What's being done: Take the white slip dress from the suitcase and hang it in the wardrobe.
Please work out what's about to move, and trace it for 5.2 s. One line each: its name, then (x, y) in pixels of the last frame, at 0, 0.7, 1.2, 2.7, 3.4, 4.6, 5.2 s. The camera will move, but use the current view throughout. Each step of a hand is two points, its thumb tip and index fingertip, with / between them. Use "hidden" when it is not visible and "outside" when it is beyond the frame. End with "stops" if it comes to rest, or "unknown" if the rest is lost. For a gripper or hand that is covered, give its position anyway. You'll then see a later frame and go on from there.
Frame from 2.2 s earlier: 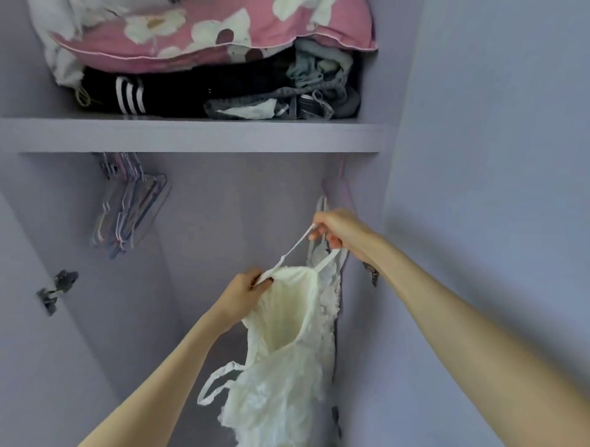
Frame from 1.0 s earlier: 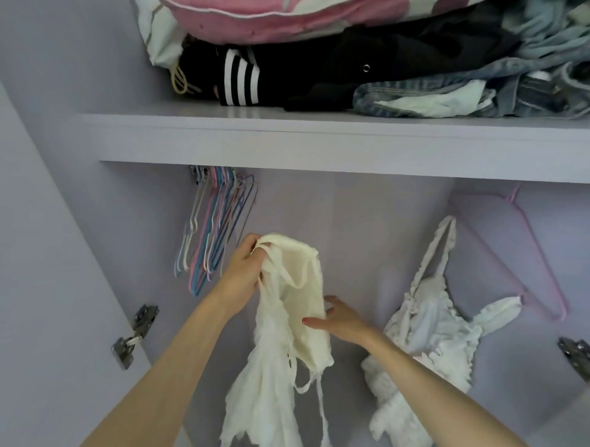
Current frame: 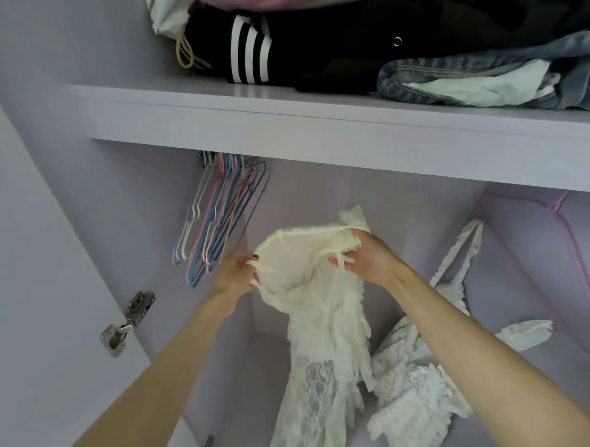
white slip dress: (320, 327) (294, 414) (274, 409) outside outside outside outside
pale pink wire hanger: (255, 205) (255, 205) (255, 205) (293, 302) outside outside (362, 383)
left hand: (252, 267)/(257, 258) (299, 320)/(296, 315) (251, 307)/(249, 315) (220, 304)/(221, 312) (244, 323)/(248, 336) (210, 328)/(234, 292) (254, 351)/(261, 364)
right hand: (340, 236)/(336, 237) (321, 258)/(311, 272) (277, 260)/(272, 272) (333, 285)/(323, 278) (409, 325)/(384, 340) (409, 316)/(388, 326) (414, 319)/(409, 311)

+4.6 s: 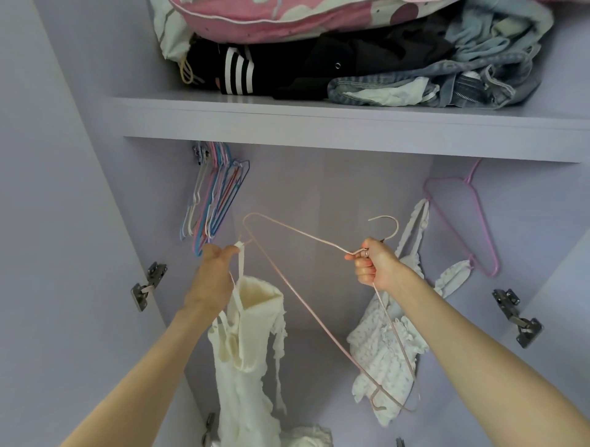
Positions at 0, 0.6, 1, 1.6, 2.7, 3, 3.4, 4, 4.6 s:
white slip dress: (244, 373) (277, 373) (291, 368) (288, 385) (371, 370) (411, 329) (417, 312) (414, 316) (399, 336)
pale pink wire hanger: (332, 286) (325, 271) (314, 262) (316, 261) (419, 263) (446, 230) (452, 219) (462, 221) (470, 211)
left hand: (220, 271)/(236, 246) (254, 281)/(260, 283) (258, 282)/(260, 284) (311, 307)/(317, 307) (338, 208)/(350, 207) (367, 175)/(387, 137) (353, 182)/(387, 135) (353, 182)/(387, 134) (345, 293)/(352, 267)
right hand: (362, 253)/(346, 258) (368, 260)/(363, 252) (359, 253)/(360, 244) (333, 211)/(330, 218) (425, 250)/(418, 257) (460, 219)/(445, 216) (462, 193)/(453, 196) (470, 212)/(467, 215) (412, 295)/(412, 281)

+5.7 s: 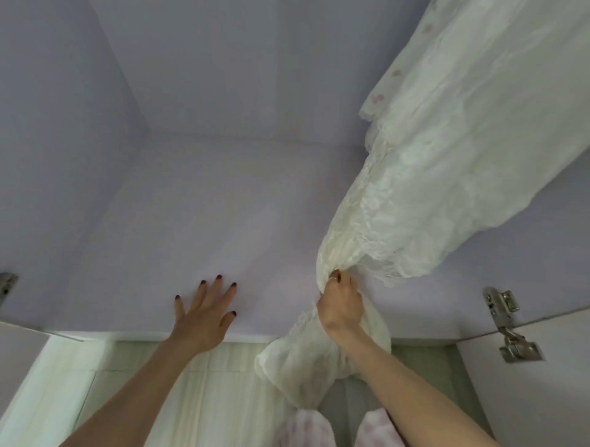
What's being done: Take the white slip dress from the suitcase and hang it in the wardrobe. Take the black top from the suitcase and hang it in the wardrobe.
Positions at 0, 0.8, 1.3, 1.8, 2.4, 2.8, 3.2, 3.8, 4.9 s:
white slip dress: (452, 157) (456, 135) (449, 155) (495, 62) stops
left hand: (233, 307)/(232, 278) (230, 312)/(234, 281) (230, 312)/(235, 281) (223, 295)/(225, 275) unknown
right hand: (322, 291)/(336, 274) (328, 159)/(319, 163) (274, 272)/(276, 248) (300, 274)/(299, 259) unknown

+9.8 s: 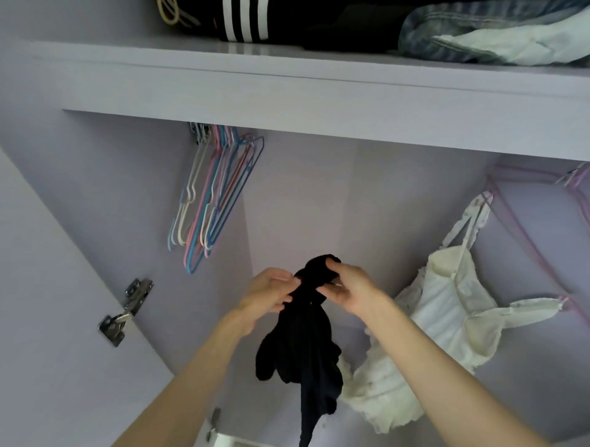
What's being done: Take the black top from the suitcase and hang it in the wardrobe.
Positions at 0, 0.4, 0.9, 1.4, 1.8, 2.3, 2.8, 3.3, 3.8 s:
black long-sleeved top: (304, 341) (309, 313) (291, 334) (285, 335) (297, 309) (298, 313) (299, 329) (298, 324) (265, 343)
left hand: (301, 280)/(294, 275) (292, 277)/(293, 278) (292, 263)/(290, 265) (265, 253)/(274, 258) (281, 260)/(281, 249) (258, 232)/(257, 243) (266, 264)/(268, 265) (226, 254)/(229, 262) (195, 281)/(200, 284)
right hand: (322, 263)/(320, 266) (319, 246)/(315, 248) (323, 269)/(313, 268) (338, 255)/(335, 253) (311, 237)/(306, 236) (341, 253)/(337, 250) (344, 265)/(350, 270) (361, 273)/(360, 271) (305, 270)/(297, 266)

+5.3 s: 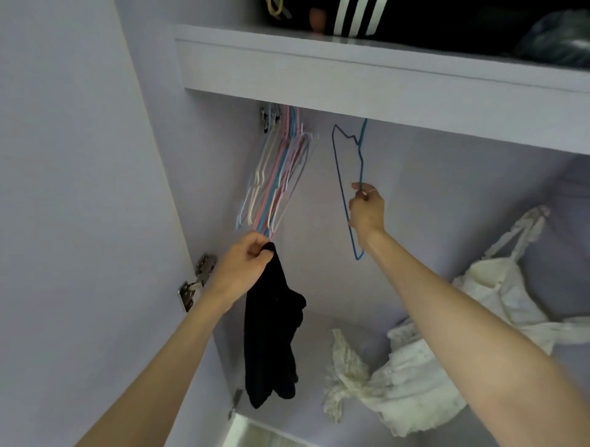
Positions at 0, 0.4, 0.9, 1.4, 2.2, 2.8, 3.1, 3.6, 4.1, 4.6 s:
black long-sleeved top: (270, 327) (302, 377) outside (390, 440) (320, 407) (309, 397) (319, 373) (341, 368) (359, 386) (355, 370)
blue wire hanger: (348, 189) (421, 303) (453, 391) (431, 397) (378, 326) (379, 281) (351, 279) (344, 298) (344, 305) (358, 281)
left hand: (272, 249)/(273, 253) (299, 291)/(304, 287) (314, 303)/(313, 302) (424, 318)/(423, 322) (360, 253)/(333, 274) (328, 231)/(329, 245) (300, 240)/(312, 248) (322, 261)/(317, 265) (341, 273)/(333, 281) (318, 282)/(315, 261)
right hand: (361, 197)/(349, 187) (436, 261)/(426, 284) (459, 340)/(488, 382) (436, 315)/(423, 346) (413, 295)/(394, 305) (328, 340)/(326, 342) (377, 327)/(373, 331) (428, 286)/(424, 284) (390, 298)/(382, 293) (409, 269)/(425, 288)

